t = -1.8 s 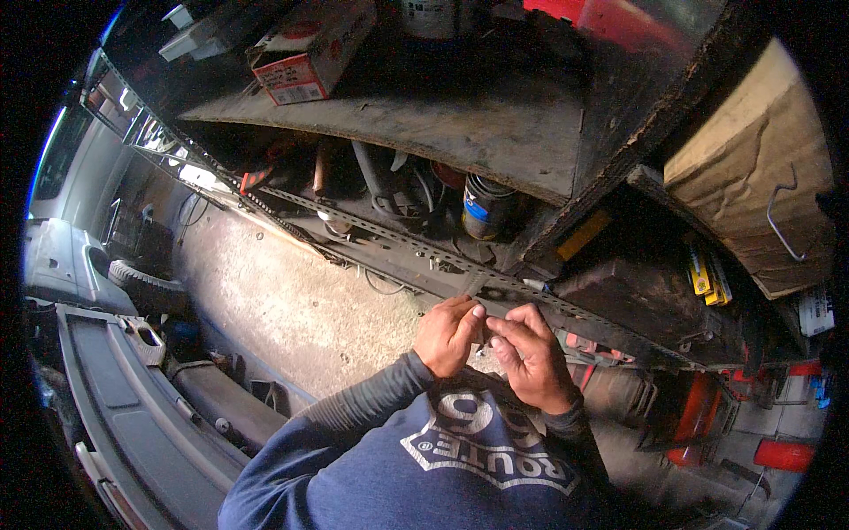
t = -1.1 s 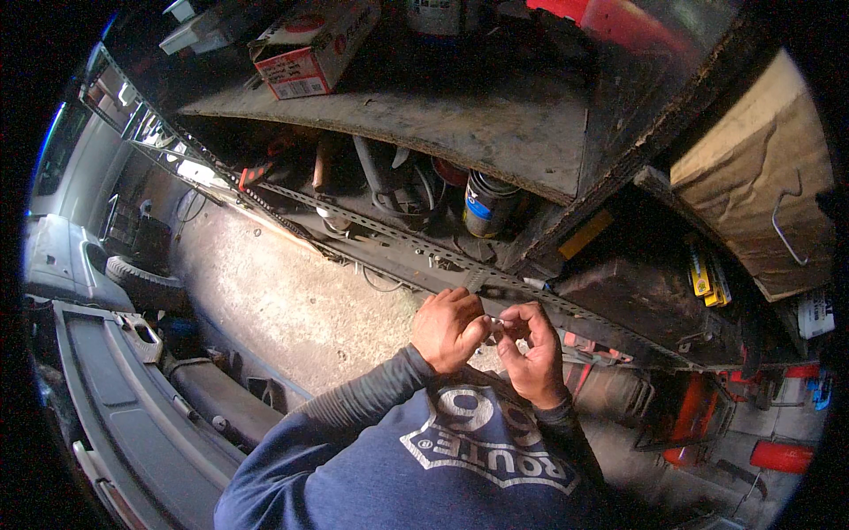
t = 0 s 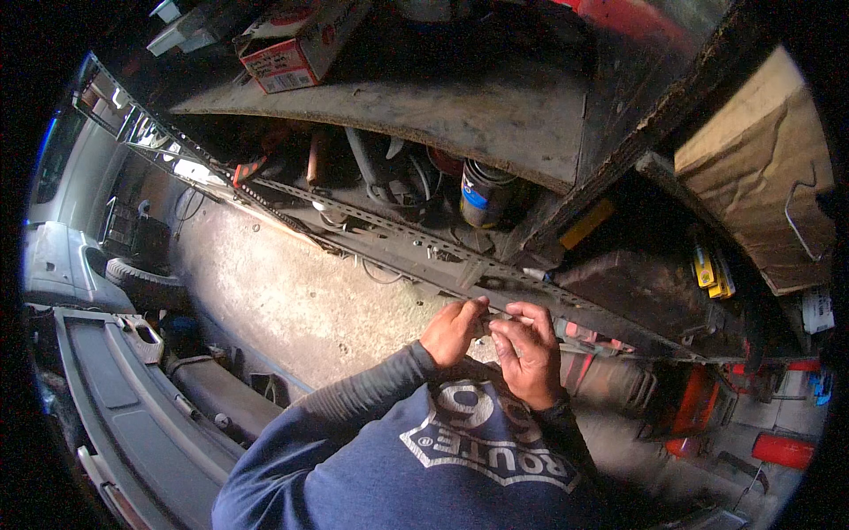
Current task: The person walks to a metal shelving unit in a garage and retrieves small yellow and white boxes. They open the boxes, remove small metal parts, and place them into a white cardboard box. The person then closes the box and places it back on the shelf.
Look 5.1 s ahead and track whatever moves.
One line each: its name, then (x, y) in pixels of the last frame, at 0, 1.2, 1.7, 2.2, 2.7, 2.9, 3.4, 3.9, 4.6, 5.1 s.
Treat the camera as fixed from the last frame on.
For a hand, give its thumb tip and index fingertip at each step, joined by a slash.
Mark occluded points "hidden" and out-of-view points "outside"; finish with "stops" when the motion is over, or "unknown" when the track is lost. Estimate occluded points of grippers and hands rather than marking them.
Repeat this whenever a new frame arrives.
white and yellow cardboard carton: (586, 224) (586, 224) (586, 224) (586, 224) (586, 224) (586, 224) (588, 235) (538, 357) (503, 390) (532, 366)
small yellow spark plug box: (487, 322) (486, 318) (555, 313) (674, 245) hidden hidden hidden (666, 240) stops
left hand: (475, 326)/(481, 298) (478, 299)/(474, 302) (451, 279)/(483, 286) (456, 285)/(482, 305) (456, 293)/(475, 312) (455, 295)/(473, 311) (479, 317)/(484, 319) (478, 303)/(522, 306) (479, 343)/(507, 345) (493, 316)/(520, 323)
right hand: (495, 339)/(499, 325) (490, 335)/(495, 319) (576, 329)/(587, 306) (671, 260)/(693, 251) (589, 207)/(596, 205) (607, 231)/(611, 215) (601, 222)/(607, 211) (576, 382)/(578, 381) (543, 407)/(553, 384) (526, 416)/(539, 409)

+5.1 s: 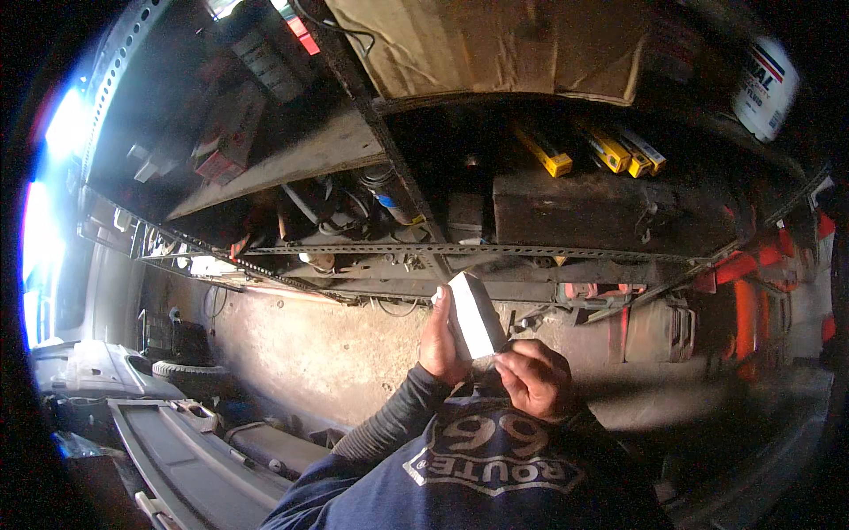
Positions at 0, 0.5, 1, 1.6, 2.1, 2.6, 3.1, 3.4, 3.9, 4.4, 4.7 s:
white and yellow cardboard carton: (475, 318) (495, 340) (513, 366) (503, 352) (484, 334) (465, 317) (468, 315) (466, 317) (488, 321) (480, 316) (481, 318)
small yellow spark plug box: (544, 150) (544, 150) (544, 150) (544, 150) (543, 153) (495, 330) (491, 347) (485, 349) (504, 349) (510, 329) (505, 348)
left hand: (440, 289)/(473, 290) (459, 299)/(481, 314) (474, 317)/(495, 332) (463, 313)/(476, 316) (434, 309)/(444, 300) (410, 292)/(439, 293) (411, 291)/(437, 280) (410, 292)/(438, 286) (444, 294)/(466, 299) (440, 303)/(443, 284) (427, 298)/(439, 289)
right hand: (497, 371)/(501, 359) (527, 336)/(519, 307) (527, 345)/(516, 319) (551, 188)/(564, 167) (560, 161)/(569, 154) (523, 349)/(529, 336) (505, 359)/(503, 336) (498, 358)/(492, 336) (513, 360)/(512, 337) (516, 333)/(524, 307) (508, 367)/(506, 338)

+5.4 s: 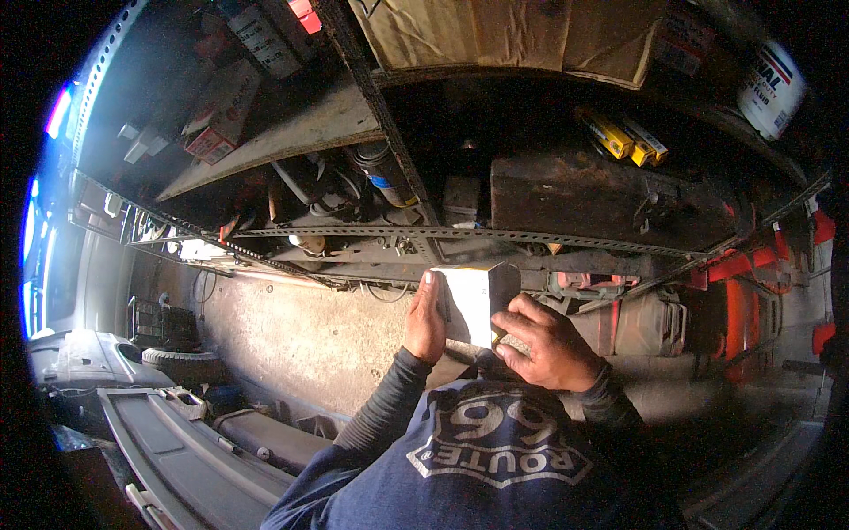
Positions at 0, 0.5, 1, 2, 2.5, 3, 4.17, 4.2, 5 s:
white and yellow cardboard carton: (475, 305) (475, 321) (477, 322) (468, 318) (470, 324) (464, 305) (485, 313) (486, 313) (477, 315)
small yellow spark plug box: (497, 337) (497, 332) (497, 327) (478, 347) (476, 348) (477, 332) (495, 340) (495, 339) (488, 339)
small yellow spark plug box: (609, 135) (609, 135) (609, 135) (609, 135) (606, 131) (508, 285) (517, 312) (516, 311) (491, 314)
left hand: (425, 283)/(433, 272) (440, 284)/(449, 285) (442, 286)/(452, 293) (426, 282)/(453, 279) (428, 284)/(454, 283) (411, 280)/(442, 273) (436, 281)/(456, 291) (438, 282)/(457, 292) (425, 290)/(458, 296)
right hand: (502, 352)/(498, 322) (489, 366)/(497, 328) (498, 333)/(501, 317) (488, 355)/(481, 332) (612, 145)/(625, 133) (524, 308)/(526, 269) (516, 330)/(524, 274) (517, 330)/(526, 269) (517, 325)/(512, 304)

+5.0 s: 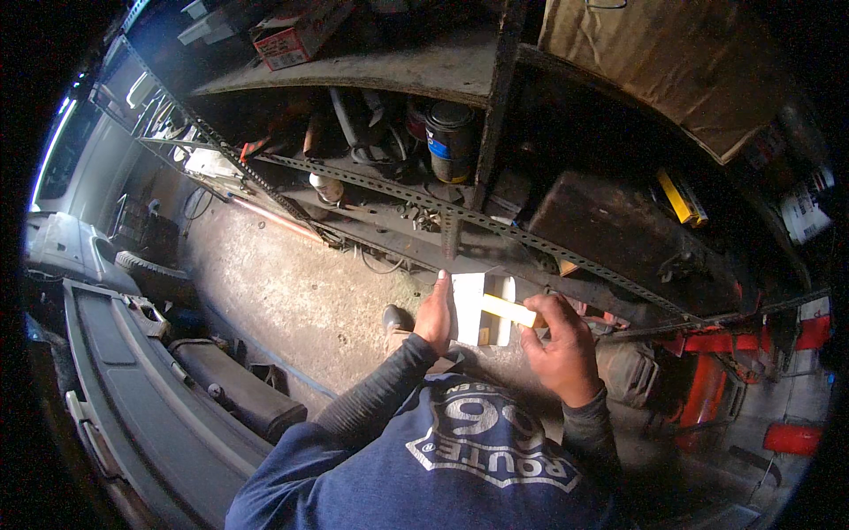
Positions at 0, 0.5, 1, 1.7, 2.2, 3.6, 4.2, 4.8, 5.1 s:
small yellow spark plug box: (509, 311) (509, 320) (501, 317) (513, 311) (489, 328) hidden (487, 333) (482, 327) (483, 319)
small yellow spark plug box: (677, 197) (677, 197) (677, 197) (677, 197) (677, 197) (515, 311) (491, 315) (482, 308) (484, 300)
small yellow spark plug box: (691, 200) (691, 200) (691, 200) (691, 200) (691, 200) (691, 200) (691, 200) (685, 202) (514, 286)
left hand: (439, 270)/(465, 287) (464, 280)/(483, 297) (458, 274)/(484, 285) (455, 269)/(469, 267) (447, 278)/(474, 285) (458, 272)/(464, 283) (447, 276)/(473, 284) (436, 277)/(458, 281) (441, 271)/(468, 275)
right hand: (530, 330)/(533, 308) (508, 333)/(517, 310) (501, 333)/(511, 308) (509, 316)/(516, 302) (542, 322)/(546, 290) (525, 331)/(524, 311) (540, 313)/(548, 282) (686, 225)/(696, 214) (533, 316)/(542, 287)

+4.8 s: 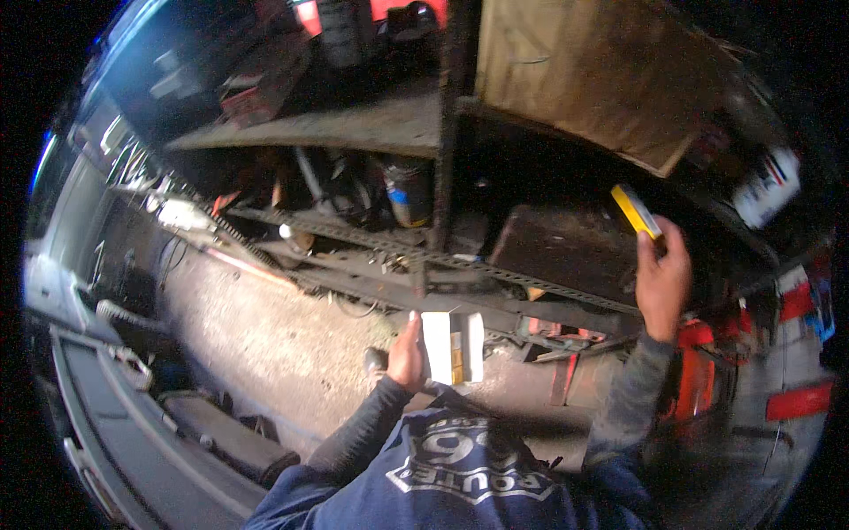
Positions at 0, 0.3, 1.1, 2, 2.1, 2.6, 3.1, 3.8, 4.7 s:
small yellow spark plug box: (637, 213) (479, 318) (475, 334) (485, 338) (489, 339) (482, 336) (471, 349) (465, 336) hidden
left hand: (408, 317)/(430, 318) (412, 311)/(438, 312) (419, 324)/(435, 321) (417, 323)/(428, 317) (416, 323)/(426, 316) (403, 328)/(403, 315) (404, 328)/(416, 321) (417, 322)/(440, 324) (418, 325)/(434, 325)
right hand: (641, 235)/(650, 222) (501, 344)/(506, 316) (480, 357)/(476, 328) (501, 353)/(514, 332) (507, 354)/(521, 336) (502, 349)/(509, 344) (486, 368)/(496, 342) (469, 364)/(478, 323) (462, 364)/(479, 302)

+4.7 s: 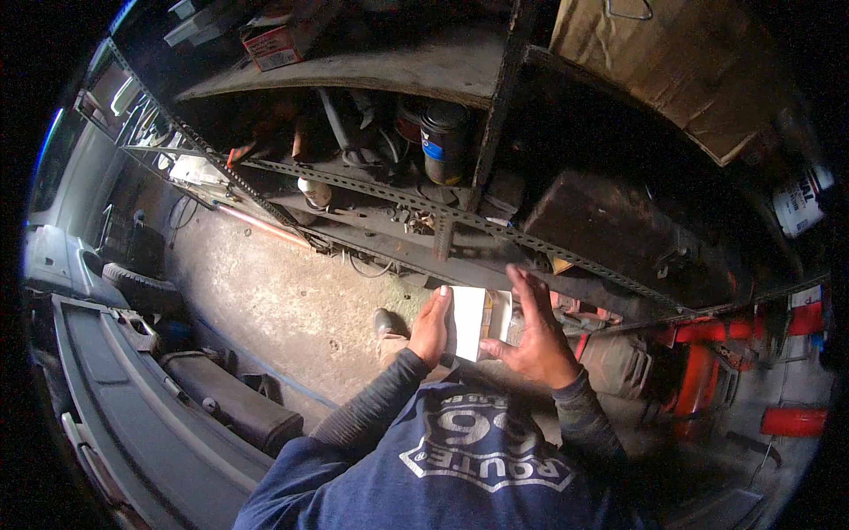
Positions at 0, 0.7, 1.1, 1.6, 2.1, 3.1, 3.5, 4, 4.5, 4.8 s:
white and yellow cardboard carton: (478, 323) (472, 317) (472, 318) (457, 304) (482, 301) (577, 164) hidden hidden hidden hidden
left hand: (441, 290)/(456, 291) (438, 286)/(455, 289) (439, 290)/(452, 289) (425, 285)/(437, 278) (455, 305)/(453, 283) (426, 269)/(452, 282) (412, 282)/(429, 293) (413, 286)/(426, 296) (402, 302)/(407, 309) (371, 376)/(367, 381)
right hand: (488, 335)/(513, 271) (494, 325)/(504, 302) (495, 315)/(503, 310) (477, 337)/(483, 299) (501, 322)/(513, 286) (585, 178)/(616, 145) (632, 103)/(653, 90) (623, 105)/(643, 95) (622, 109)/(640, 102) (631, 134)/(646, 126)

